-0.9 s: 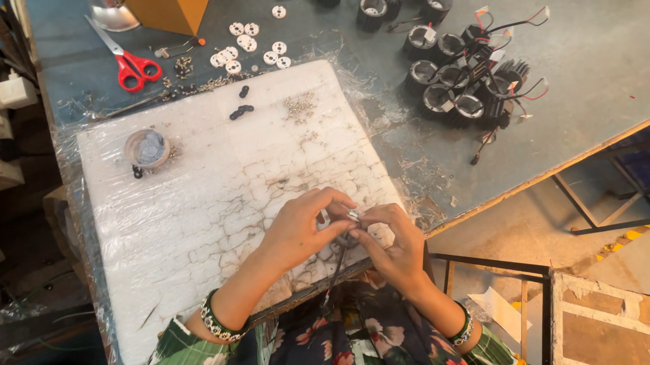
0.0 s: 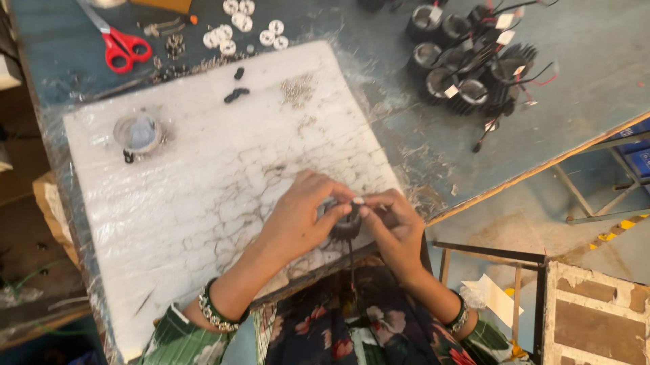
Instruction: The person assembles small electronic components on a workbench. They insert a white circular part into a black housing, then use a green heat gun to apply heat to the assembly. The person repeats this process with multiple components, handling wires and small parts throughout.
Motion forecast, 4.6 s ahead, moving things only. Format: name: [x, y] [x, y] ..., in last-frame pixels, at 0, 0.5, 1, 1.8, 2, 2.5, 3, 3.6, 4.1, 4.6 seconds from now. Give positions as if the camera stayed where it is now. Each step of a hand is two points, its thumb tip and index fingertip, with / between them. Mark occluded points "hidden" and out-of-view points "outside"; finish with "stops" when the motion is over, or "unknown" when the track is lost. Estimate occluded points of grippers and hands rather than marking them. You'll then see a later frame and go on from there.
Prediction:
black round LED housing with cable and white chip: [344, 222] [343, 224] [343, 230] [343, 232] [343, 233] [342, 226] [335, 212] [340, 209] [336, 209] [339, 218]
left hand: [349, 210]/[350, 198] [344, 210]/[341, 201] [338, 228]/[333, 219] [341, 228]/[334, 220] [341, 228]/[335, 222] [338, 219]/[331, 212] [336, 206]/[328, 201] [335, 202]/[331, 197] [331, 207]/[326, 202] [330, 219]/[325, 215]
right hand: [365, 212]/[365, 204] [359, 207]/[359, 202] [355, 218]/[354, 217] [349, 222]/[352, 217] [349, 258]/[348, 214] [327, 247]/[347, 203] [340, 234]/[342, 189] [347, 229]/[350, 189] [340, 216]/[348, 196] [348, 220]/[348, 210]

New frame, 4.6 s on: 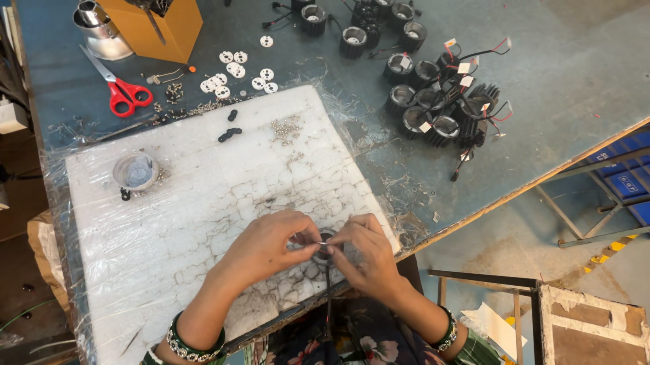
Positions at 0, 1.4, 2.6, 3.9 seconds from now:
left hand: [316, 250]/[311, 246] [332, 247]/[329, 232] [323, 251]/[320, 241] [323, 229]/[320, 221]
right hand: [333, 250]/[333, 240] [351, 247]/[354, 243] [340, 246]/[342, 239] [340, 233]/[343, 218]

